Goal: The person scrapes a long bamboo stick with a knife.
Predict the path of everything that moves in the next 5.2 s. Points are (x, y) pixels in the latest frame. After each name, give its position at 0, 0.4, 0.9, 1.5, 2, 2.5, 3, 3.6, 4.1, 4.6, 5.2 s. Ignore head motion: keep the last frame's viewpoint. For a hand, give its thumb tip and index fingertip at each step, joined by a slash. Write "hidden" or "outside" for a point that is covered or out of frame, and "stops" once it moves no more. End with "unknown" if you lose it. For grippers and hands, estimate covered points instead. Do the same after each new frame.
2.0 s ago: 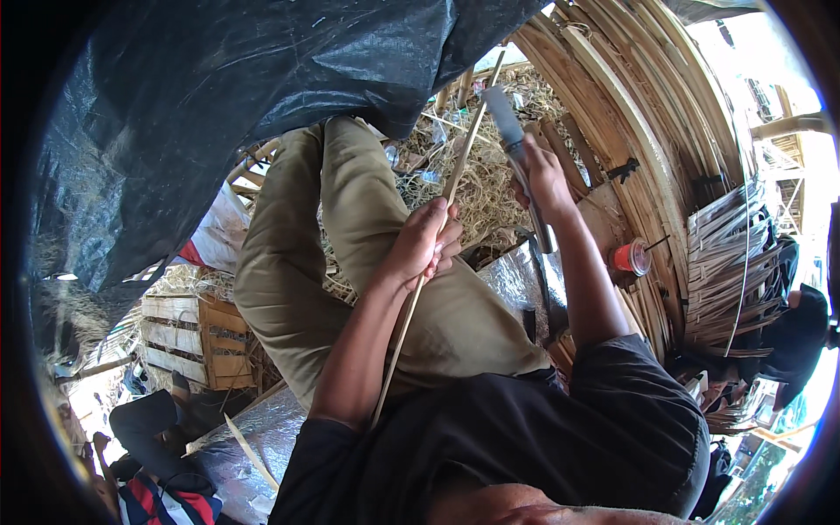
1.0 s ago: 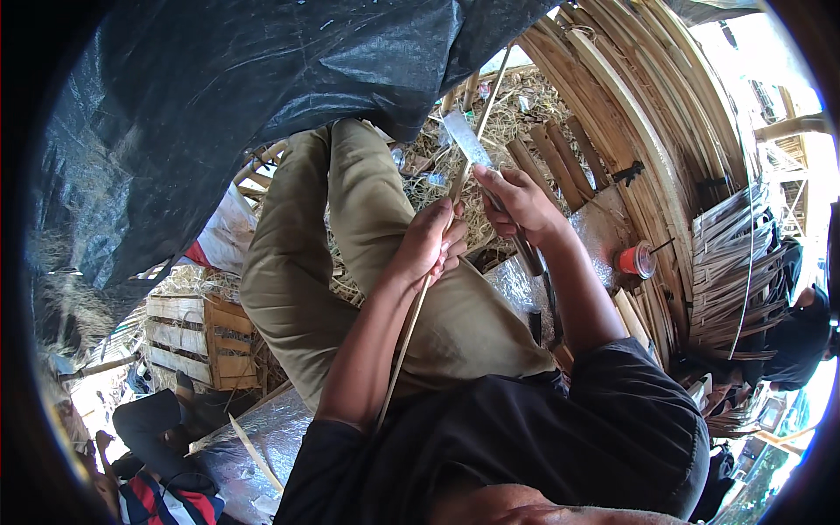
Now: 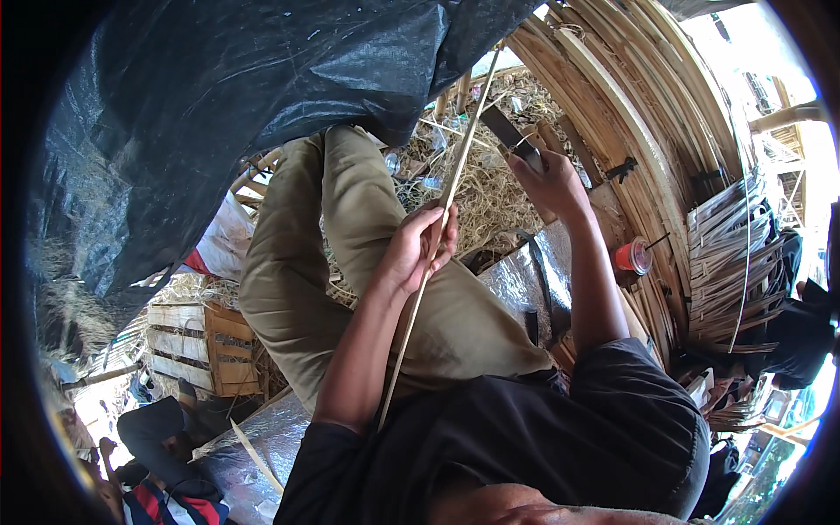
long bamboo stick: (436, 240) (432, 234) (436, 231) (444, 251) (435, 266) (437, 264) (433, 258) (435, 263) (433, 266) (425, 265) (432, 267)
knife with metal handle: (524, 150) (549, 169) (540, 159) (484, 173) (482, 196) (480, 191) (531, 122) (509, 119) (506, 116) (479, 148) (489, 146)
left hand: (440, 207)/(457, 209) (435, 203)/(458, 203) (438, 205)/(461, 200) (453, 208)/(477, 226) (453, 201)/(461, 222) (453, 203)/(457, 223) (453, 207)/(459, 226) (456, 204)/(462, 223) (451, 208)/(453, 227) (443, 211)/(448, 231) (451, 216)/(455, 236)
right hand: (516, 164)/(533, 176) (540, 182)/(557, 178) (527, 165)/(543, 166) (469, 188)/(478, 191) (486, 201)/(495, 199) (481, 195)/(485, 190) (533, 129)/(541, 132) (499, 112)/(513, 138) (491, 119)/(508, 152) (484, 142)/(500, 169) (492, 145)/(504, 166)

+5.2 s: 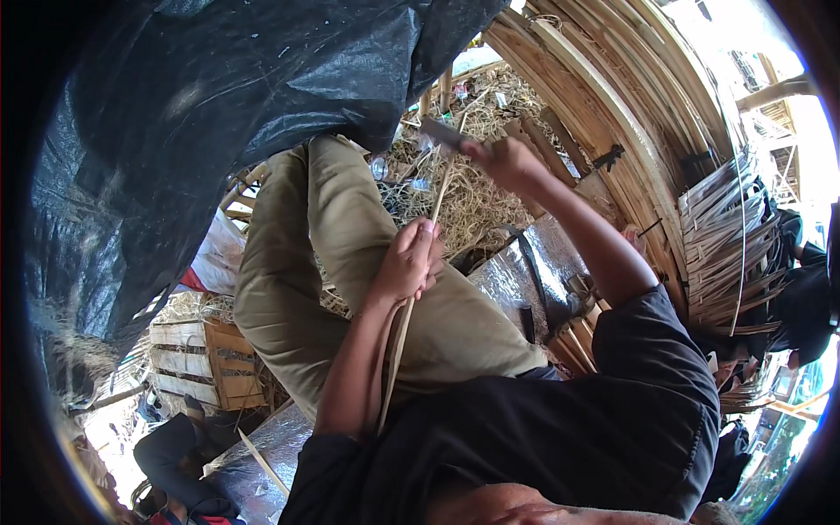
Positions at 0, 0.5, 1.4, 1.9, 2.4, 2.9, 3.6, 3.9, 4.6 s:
long bamboo stick: (417, 273) (410, 275) (407, 291) (412, 289) (414, 275) (418, 285) (416, 297) (418, 291) (415, 289)
knife with metal handle: (469, 146) (455, 165) (455, 151) (461, 163) (455, 172) (460, 160) (475, 156) (461, 166) (460, 172)
right hand: (471, 145)/(485, 165) (457, 157)/(481, 179) (459, 148)/(478, 175) (437, 185)/(457, 191) (461, 163)/(484, 175) (464, 161)/(486, 181) (460, 162)/(490, 198) (460, 160)/(484, 201) (454, 169)/(478, 206)

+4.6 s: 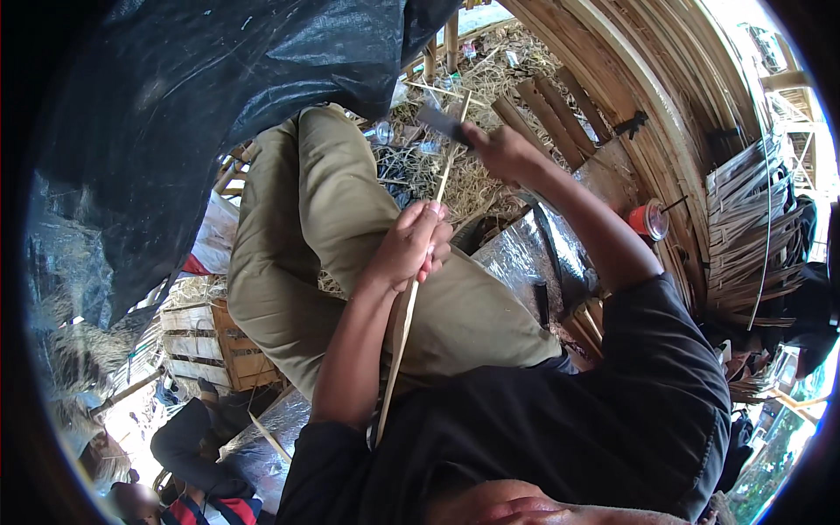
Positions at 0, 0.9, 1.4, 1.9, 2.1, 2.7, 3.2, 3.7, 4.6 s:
long bamboo stick: (419, 269) (407, 272) (409, 273) (408, 271) (407, 271) (410, 270) (409, 261) (425, 252) (427, 251)
knife with metal handle: (469, 136) (477, 115) (470, 114) (472, 114) (451, 140) (461, 125) (435, 168) (474, 123) (477, 112)
left hand: (442, 201)/(445, 217) (421, 197)/(428, 218) (426, 199)/(432, 218) (429, 199)/(434, 217) (426, 200)/(431, 217) (429, 198)/(435, 216) (425, 195)/(437, 211) (439, 197)/(453, 209) (445, 198)/(462, 189)
right hand: (461, 133)/(490, 174) (467, 112)/(490, 149) (463, 123)/(490, 151) (462, 117)/(491, 148) (451, 132)/(489, 157) (448, 129)/(475, 164) (421, 167)/(459, 193) (444, 145)/(465, 152) (461, 133)/(485, 127)

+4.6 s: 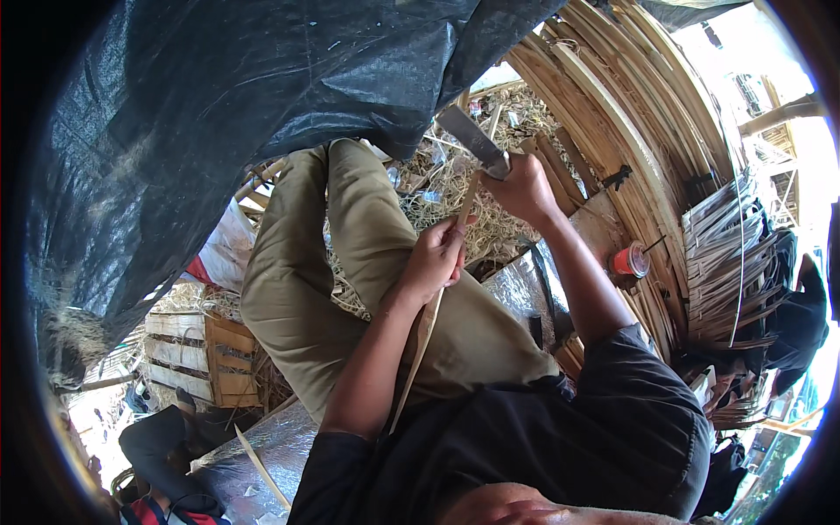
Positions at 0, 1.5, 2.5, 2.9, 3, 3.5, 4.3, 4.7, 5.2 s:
long bamboo stick: (442, 276) (447, 270) (439, 266) (438, 262) (443, 263) (433, 286) (432, 291) (430, 286) (425, 289)
knife with metal handle: (493, 160) (520, 166) (561, 163) (543, 162) (535, 159) (481, 191) (473, 213) (474, 205) (516, 138)
left hand: (463, 229)/(477, 223) (466, 221)/(472, 236) (451, 219)/(459, 232) (448, 218)/(454, 241) (452, 223)/(455, 248) (448, 219)/(467, 233) (449, 217)/(453, 238) stops
right hand: (479, 176)/(498, 174) (494, 167)/(503, 175) (533, 157)/(538, 162) (517, 153)/(521, 166) (508, 149)/(512, 164) (462, 205)/(469, 206) (472, 216)/(480, 215) (469, 207)/(473, 203) (514, 151)/(524, 153)

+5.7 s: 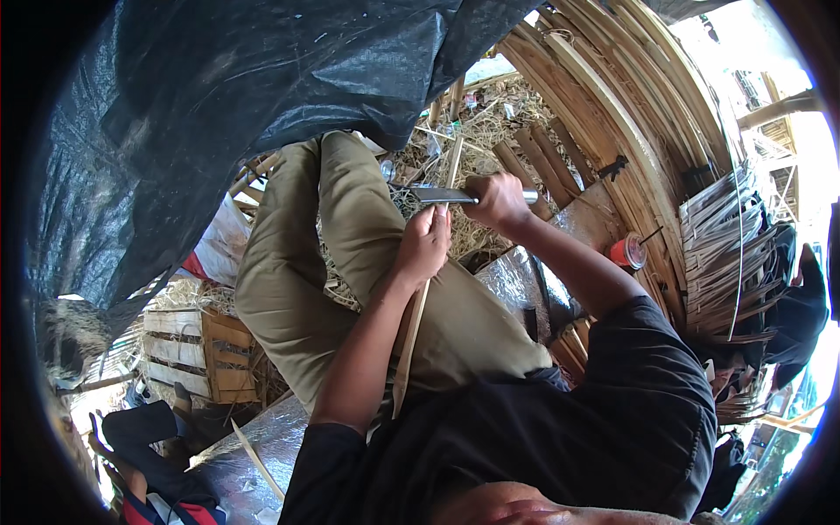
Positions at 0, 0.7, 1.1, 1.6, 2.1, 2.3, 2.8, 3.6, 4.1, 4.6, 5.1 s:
long bamboo stick: (427, 280) (419, 277) (418, 281) (405, 291) (411, 283) (418, 280) (416, 288) stops
knife with metal handle: (470, 197) (501, 141) (466, 136) (461, 139) (493, 139) (480, 153) (483, 161) (474, 177) (475, 172) (486, 164) (479, 156)
left hand: (445, 208)/(448, 225) (437, 206)/(447, 217) (434, 203)/(442, 225) (427, 207)/(435, 229) (430, 198)/(438, 218) (441, 203)/(447, 225) (442, 210)/(447, 231) stops
right hand: (465, 202)/(468, 195) (493, 147)/(498, 153) (459, 139)/(477, 157) (447, 158)/(468, 173) (486, 137)/(499, 169) (467, 154)/(490, 171) (471, 156)/(493, 178) (468, 174)/(492, 197) (465, 165)/(486, 189) (476, 160)/(497, 180) (464, 162)/(486, 189)

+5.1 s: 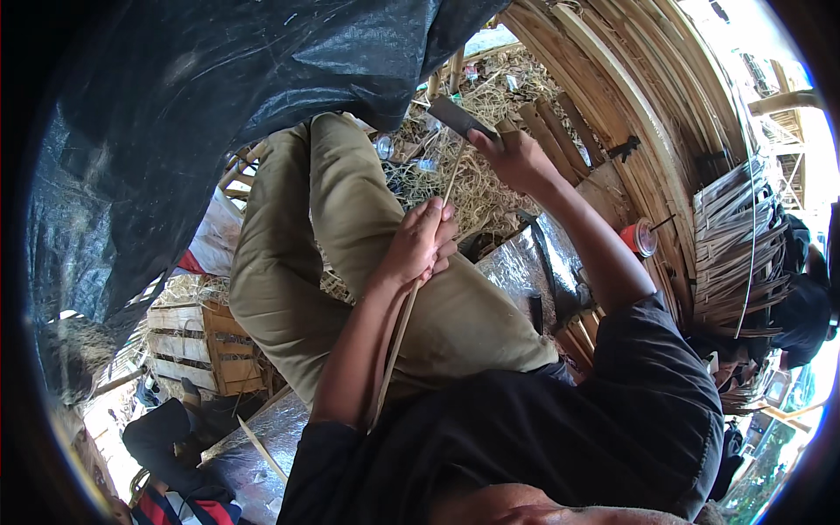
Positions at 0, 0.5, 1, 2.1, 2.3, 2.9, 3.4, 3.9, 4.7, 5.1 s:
knife with metal handle: (486, 136) (486, 141) (483, 139) (479, 151) (465, 171) (478, 165) (484, 150) (479, 157) (469, 174) (472, 157)
right hand: (469, 143)/(493, 172) (468, 144)/(492, 161) (468, 138)/(493, 163) (465, 158)/(492, 191) (459, 164)/(483, 196) (469, 157)/(494, 187) (462, 152)/(492, 181) (462, 165)/(490, 189) (459, 170)/(486, 196) (454, 162)/(480, 190)

